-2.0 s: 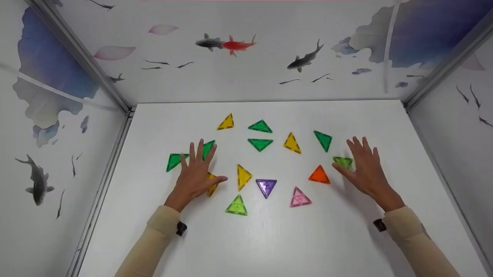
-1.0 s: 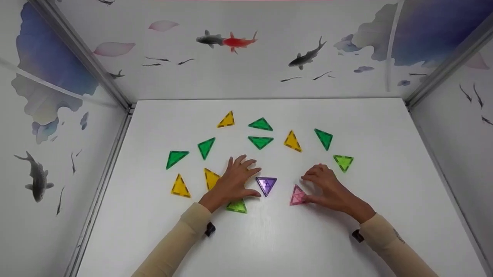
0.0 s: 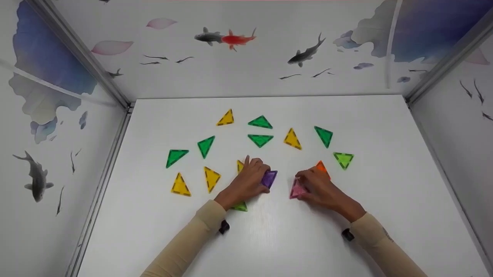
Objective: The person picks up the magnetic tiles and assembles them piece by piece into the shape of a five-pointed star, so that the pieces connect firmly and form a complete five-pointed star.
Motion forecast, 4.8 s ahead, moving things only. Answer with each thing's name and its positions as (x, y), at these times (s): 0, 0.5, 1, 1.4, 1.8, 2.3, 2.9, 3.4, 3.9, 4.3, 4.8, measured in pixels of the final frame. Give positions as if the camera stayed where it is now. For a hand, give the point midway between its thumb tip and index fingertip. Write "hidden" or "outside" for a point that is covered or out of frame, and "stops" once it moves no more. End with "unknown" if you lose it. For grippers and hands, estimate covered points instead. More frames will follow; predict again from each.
purple triangular tile: (269, 178) (271, 175) (272, 165) stops
pink triangular tile: (297, 189) (296, 179) (293, 167) (288, 166) stops
left hand: (275, 179) (275, 173) (274, 164) (275, 161) (277, 162) (278, 164) (280, 164) (278, 166) (259, 162) (242, 167) (233, 170)
right hand: (299, 188) (299, 178) (298, 165) (292, 165) (290, 164) (290, 162) (290, 165) (291, 167) (308, 162) (320, 167) (326, 167)

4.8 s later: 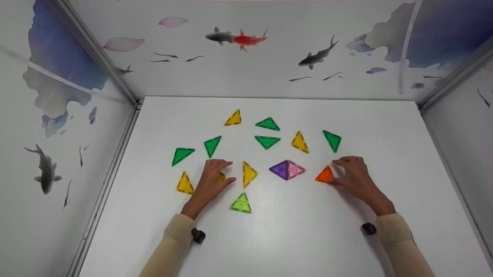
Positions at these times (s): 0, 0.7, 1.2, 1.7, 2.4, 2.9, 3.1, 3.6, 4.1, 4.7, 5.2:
lime green triangular tile: (241, 204) (241, 204) (242, 203) (242, 203) (244, 199) (267, 199) (274, 199) (281, 195) stops
orange triangular tile: (325, 176) (325, 176) (324, 176) (324, 179) (317, 188) (302, 196) (297, 197) (292, 195) (294, 195) stops
left hand: (238, 171) (241, 177) (249, 199) (250, 201) (253, 196) (273, 194) (281, 195) (287, 191) (288, 191) (288, 187) (282, 183)
right hand: (333, 172) (329, 173) (329, 175) (329, 176) (323, 178) (310, 188) (306, 191) (300, 193) (296, 195) (297, 191) (330, 172)

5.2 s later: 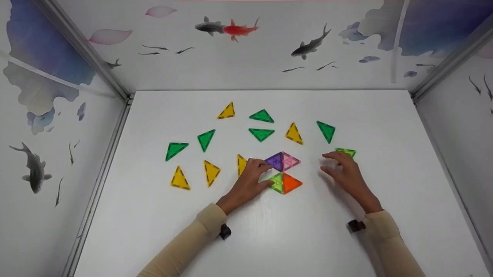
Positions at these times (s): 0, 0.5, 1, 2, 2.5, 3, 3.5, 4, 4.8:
lime green triangular tile: (347, 152) (345, 155) (345, 155) (315, 166) (303, 168) (296, 168) stops
left hand: (277, 175) (269, 170) (273, 169) (278, 170) (278, 170) (278, 170) (278, 169) (278, 169) (250, 163)
right hand: (324, 163) (346, 158) (350, 158) (324, 166) (313, 170) (305, 172) (304, 173) (305, 170) (305, 144)

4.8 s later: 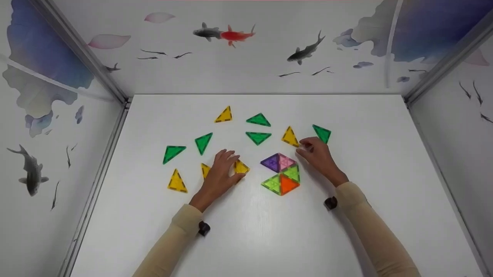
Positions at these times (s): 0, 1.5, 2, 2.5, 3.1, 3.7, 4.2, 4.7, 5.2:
yellow triangular tile: (241, 168) (239, 168) (237, 163) (232, 164) (244, 159) (260, 156) (254, 156) (237, 156) (233, 157)
yellow triangular tile: (290, 137) (289, 140) (295, 139) (299, 146) (294, 147) (275, 155) (264, 156) (247, 155) (243, 157)
left hand: (247, 166) (247, 169) (246, 166) (239, 160) (249, 155) (264, 154) (257, 153) (240, 153) (237, 154)
right hand: (301, 147) (290, 140) (295, 138) (306, 143) (300, 147) (284, 156) (273, 154) (256, 155) (252, 155)

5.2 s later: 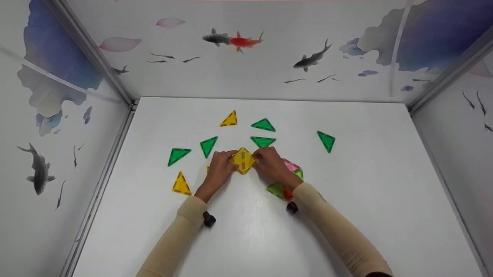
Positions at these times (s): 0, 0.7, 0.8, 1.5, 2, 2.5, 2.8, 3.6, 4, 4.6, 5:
yellow triangular tile: (208, 169) (208, 169) (208, 169) (217, 175) (217, 176) (217, 174) (231, 176) (248, 171) (249, 169) (257, 167) (263, 160)
dark green triangular tile: (263, 142) (263, 142) (263, 142) (261, 142) (261, 143) (265, 143) (265, 141) (268, 161) (271, 163) (268, 167) (271, 160)
left hand: (242, 158) (243, 160) (242, 160) (222, 174) (223, 176) (226, 172) (235, 169) (251, 166) (252, 164) (261, 162) (265, 156)
right hand: (256, 160) (258, 160) (261, 156) (267, 146) (266, 147) (268, 147) (269, 146) (275, 158) (277, 160) (274, 164) (278, 158)

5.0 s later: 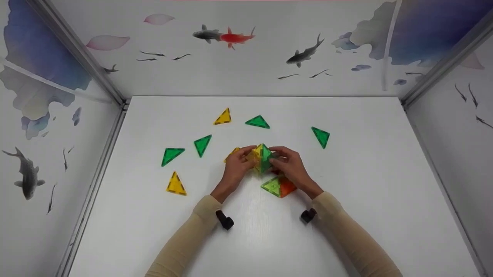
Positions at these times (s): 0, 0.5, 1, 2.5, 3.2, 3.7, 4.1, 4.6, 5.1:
yellow triangular tile: (257, 158) (257, 142) stops
dark green triangular tile: (266, 158) (266, 142) stops
dark green triangular tile: (258, 122) (258, 122) (258, 122) (260, 122) (262, 125) (253, 123) (243, 127) (243, 136) (250, 147)
dark green triangular tile: (321, 136) (321, 136) (321, 136) (321, 133) (322, 134) (323, 136) (319, 137) (304, 141) (286, 147)
left hand: (260, 154) (261, 138) (263, 137) (263, 122) (265, 124) (256, 123) (249, 124) (250, 133) (257, 142)
right hand: (273, 155) (273, 141) (274, 138) (324, 136) (324, 137) (326, 138) (326, 135) (311, 139) (293, 146)

